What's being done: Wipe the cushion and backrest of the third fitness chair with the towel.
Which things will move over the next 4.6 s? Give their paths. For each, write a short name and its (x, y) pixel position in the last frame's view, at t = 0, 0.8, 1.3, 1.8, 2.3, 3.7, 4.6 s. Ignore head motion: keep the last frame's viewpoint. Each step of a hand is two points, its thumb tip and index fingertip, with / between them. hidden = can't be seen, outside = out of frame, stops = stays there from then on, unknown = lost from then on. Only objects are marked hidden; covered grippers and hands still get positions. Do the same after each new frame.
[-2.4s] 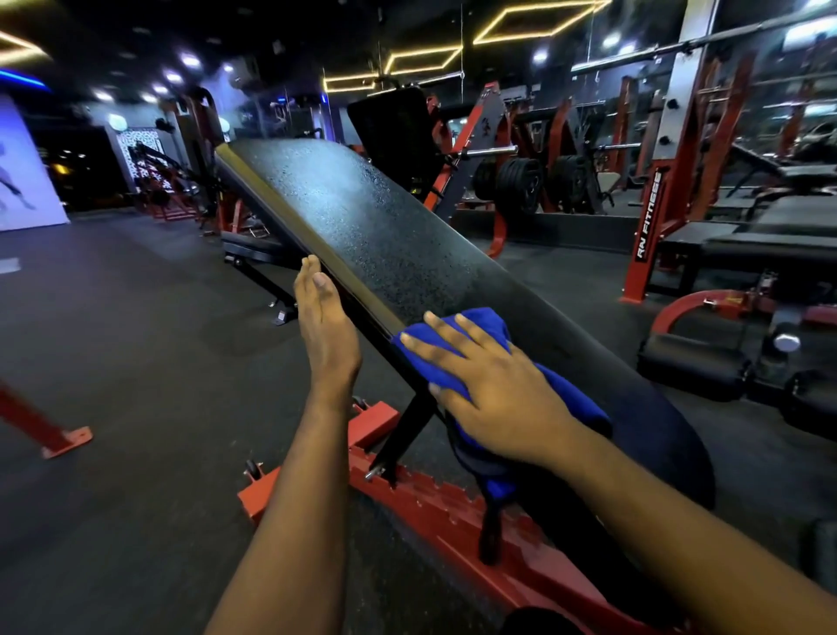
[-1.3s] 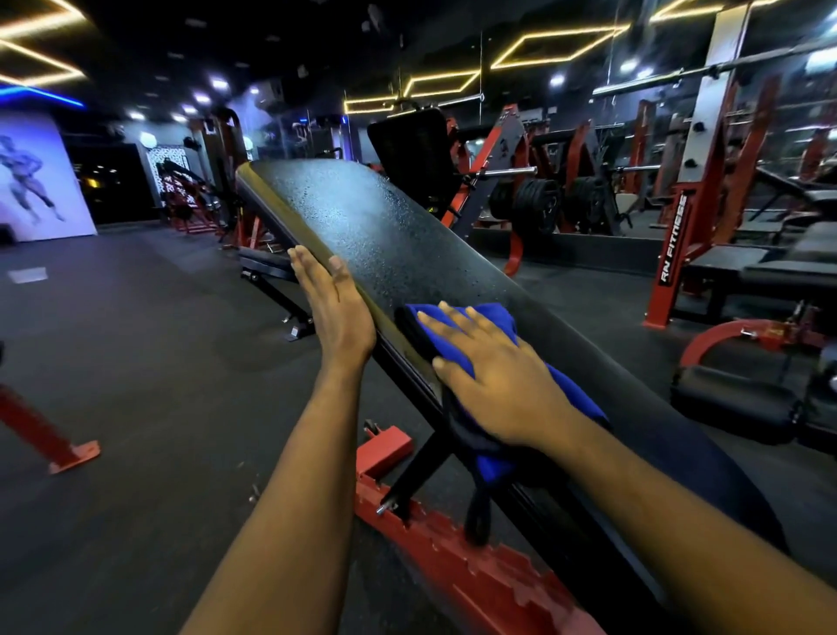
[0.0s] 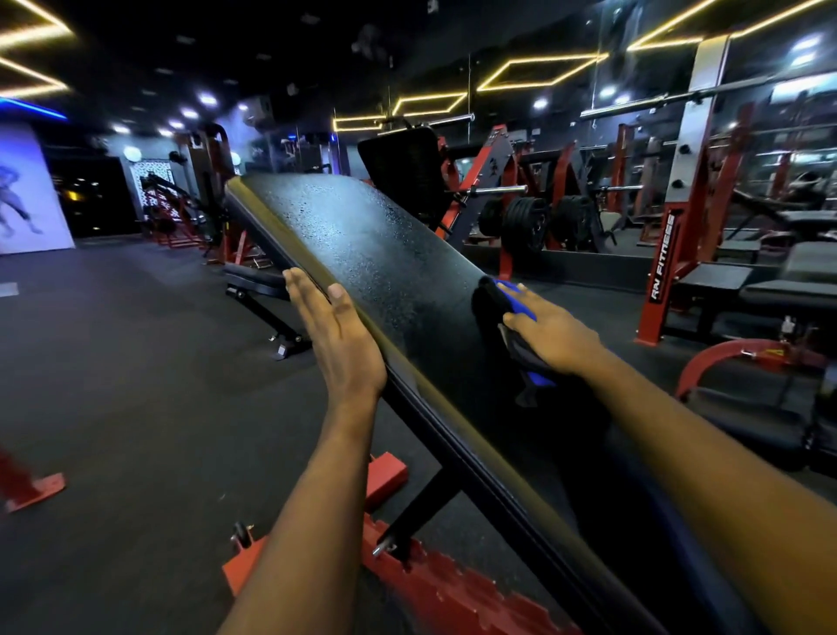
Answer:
blue and black towel: (521, 334) (458, 380) (541, 348) (593, 399) (686, 472) (513, 343) (495, 313)
left hand: (331, 289)/(294, 273) (295, 290)/(293, 271) (343, 281)/(296, 277) (365, 304)/(314, 299) (379, 321)/(329, 316) (338, 292)/(325, 295) (285, 237)/(259, 229)
right hand: (504, 317)/(498, 282) (394, 364)/(377, 314) (524, 331)/(522, 301) (577, 382)/(580, 346) (666, 449)/(671, 408) (485, 313)/(486, 285) (452, 307)/(438, 266)

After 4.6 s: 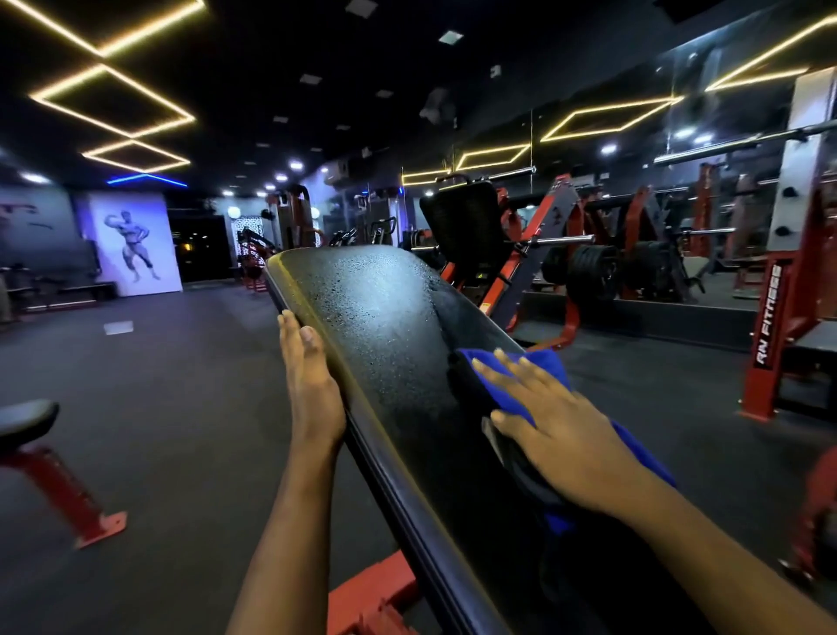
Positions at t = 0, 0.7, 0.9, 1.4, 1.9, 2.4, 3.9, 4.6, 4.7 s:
blue and black towel: (543, 426) (472, 378) (490, 440) (410, 364) (390, 381) (381, 335) (433, 305) (456, 302) (446, 294)
left hand: (304, 328)/(285, 313) (298, 331)/(285, 314) (293, 326)/(288, 311) (247, 334)/(292, 314) (246, 293)/(273, 293) (271, 297)/(286, 293) (278, 224)/(290, 248) (286, 225)/(299, 243) (284, 223)/(298, 241)
right hand: (489, 413)/(473, 362) (424, 365)/(411, 324) (437, 437)/(408, 373) (350, 350)/(342, 309) (326, 362)/(310, 314) (336, 320)/(326, 284) (406, 300)/(410, 266) (428, 287)/(451, 277) (423, 274)/(449, 268)

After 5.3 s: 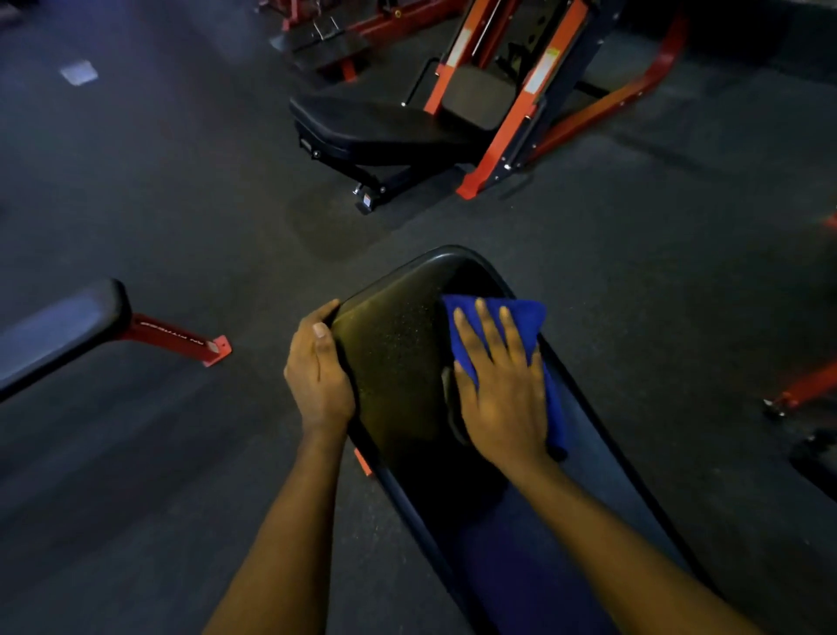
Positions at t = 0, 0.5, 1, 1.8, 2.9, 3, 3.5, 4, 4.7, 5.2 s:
blue and black towel: (501, 372) (500, 332) (471, 310) (368, 434) (503, 390) (512, 395) (480, 390) (409, 516) (303, 432) (374, 371)
left hand: (312, 323)/(335, 305) (311, 323)/(335, 306) (305, 322)/(333, 304) (219, 291)/(280, 302) (344, 290)/(362, 286) (345, 292)/(371, 280) (347, 296)/(374, 290) (286, 329)/(319, 321) (310, 327)/(316, 330) (356, 266)/(374, 274)
right hand: (460, 361)/(467, 310) (461, 331)/(455, 282) (440, 288)/(447, 247) (345, 405)/(351, 354) (493, 357)/(533, 332) (505, 358)/(547, 338) (469, 342)/(511, 319) (409, 497)/(439, 450) (325, 404)/(363, 378) (328, 322)/(396, 285)

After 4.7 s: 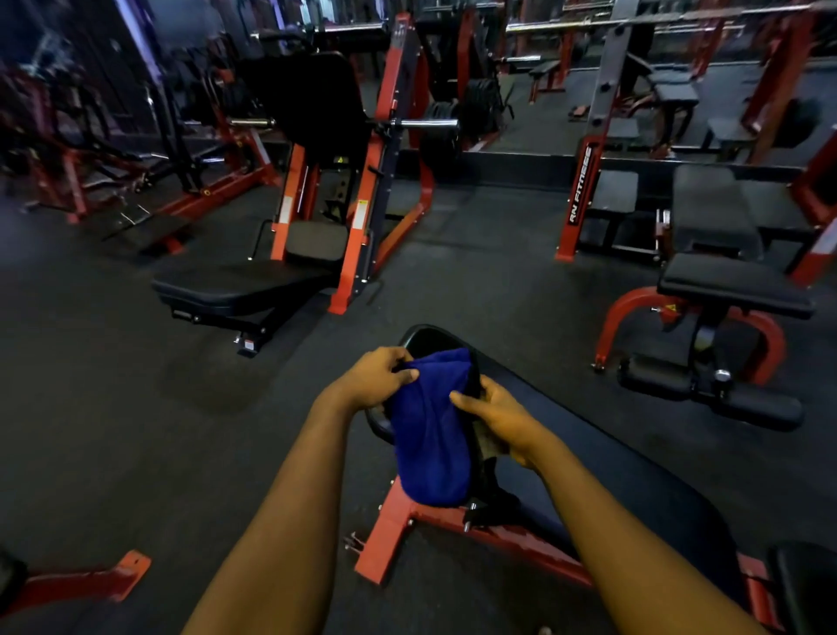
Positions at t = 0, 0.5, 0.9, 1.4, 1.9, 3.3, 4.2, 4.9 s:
blue and black towel: (435, 426) (424, 405) (429, 352) (415, 382) (433, 384) (475, 428) (442, 372) (439, 438)
left hand: (414, 371)/(414, 374) (376, 354)/(383, 357) (373, 354)/(385, 355) (363, 344)/(390, 357) (390, 333)/(404, 333) (402, 346)/(402, 336) (410, 346)/(411, 333) (456, 337)/(452, 339)
right hand: (449, 395)/(450, 383) (396, 381)/(416, 349) (407, 328)/(420, 313) (390, 354)/(412, 331) (411, 362)/(430, 339) (460, 403)/(477, 385) (424, 357)/(432, 332) (439, 410)/(472, 412)

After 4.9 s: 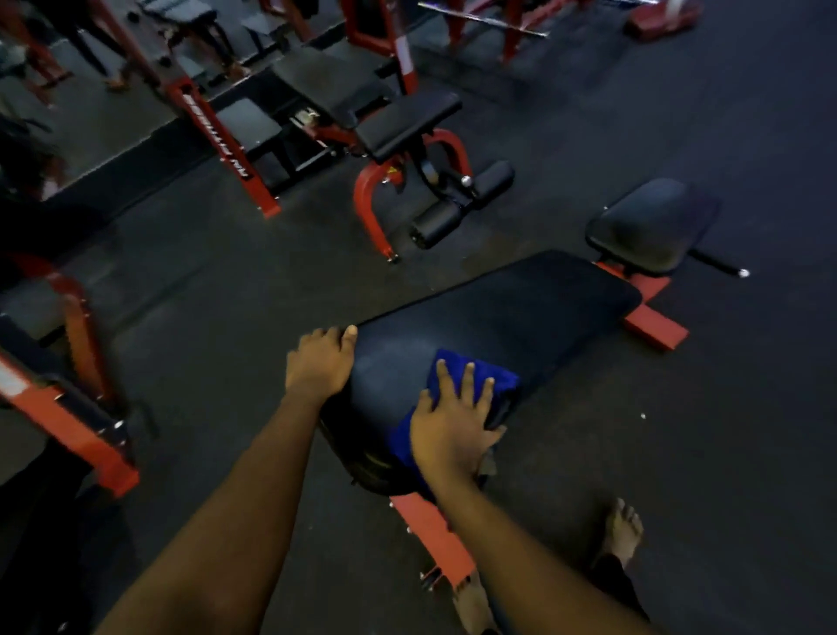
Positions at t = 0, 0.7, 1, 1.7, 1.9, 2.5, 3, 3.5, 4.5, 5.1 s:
blue and black towel: (455, 412) (460, 426) (477, 406) (521, 373) (550, 354) (566, 335) (577, 327) (612, 302) (604, 271) (570, 261)
left hand: (348, 328)/(338, 337) (360, 319)/(331, 325) (373, 311)/(343, 318) (427, 300)/(404, 303) (444, 297)/(413, 299) (477, 277)/(448, 287) (500, 266)/(472, 278) (515, 256)/(490, 273) (511, 254)/(500, 272) (509, 255)/(505, 277)
right hand: (425, 395)/(444, 360) (444, 394)/(493, 376) (484, 379)/(519, 365) (521, 350)/(555, 344) (563, 332)/(594, 332) (575, 318)/(605, 313) (579, 311)/(608, 304) (618, 283)/(646, 283) (589, 254)/(589, 249) (557, 239)/(557, 245)

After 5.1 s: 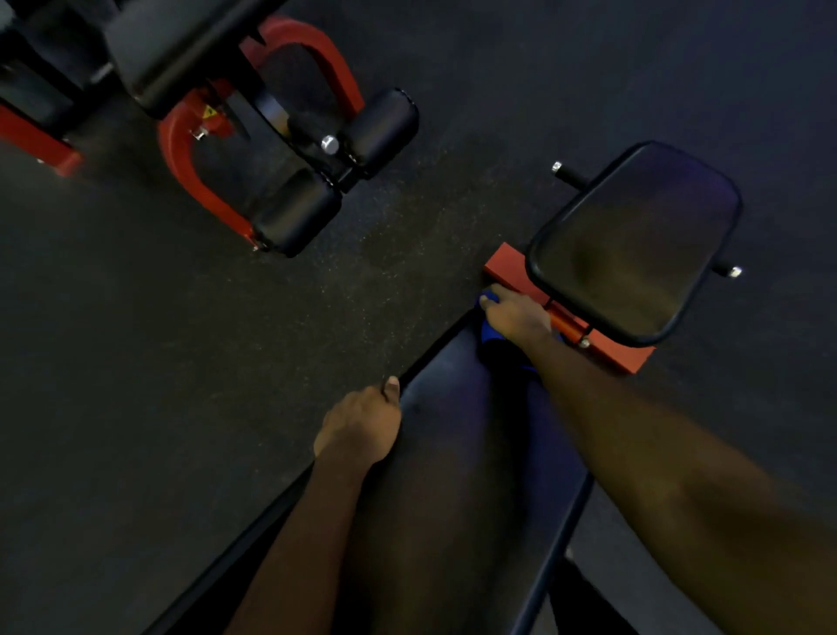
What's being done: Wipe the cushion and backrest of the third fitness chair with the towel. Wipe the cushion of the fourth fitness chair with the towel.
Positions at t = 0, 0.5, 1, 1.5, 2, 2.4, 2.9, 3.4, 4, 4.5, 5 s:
blue and black towel: (507, 334) (488, 325) (470, 333) (427, 375) (280, 536) (359, 447) (251, 562) outside outside outside hidden
left hand: (391, 376)/(386, 414) (389, 376)/(383, 410) (331, 408)/(331, 429) (256, 498)/(255, 517) (130, 626)/outside outside outside outside outside outside unknown
right hand: (485, 297)/(487, 298) (454, 304)/(451, 299) (430, 323)/(427, 328) (388, 366)/(390, 372) (183, 570)/(200, 539) (299, 441)/(311, 439) (173, 581)/(195, 549) outside outside outside unknown

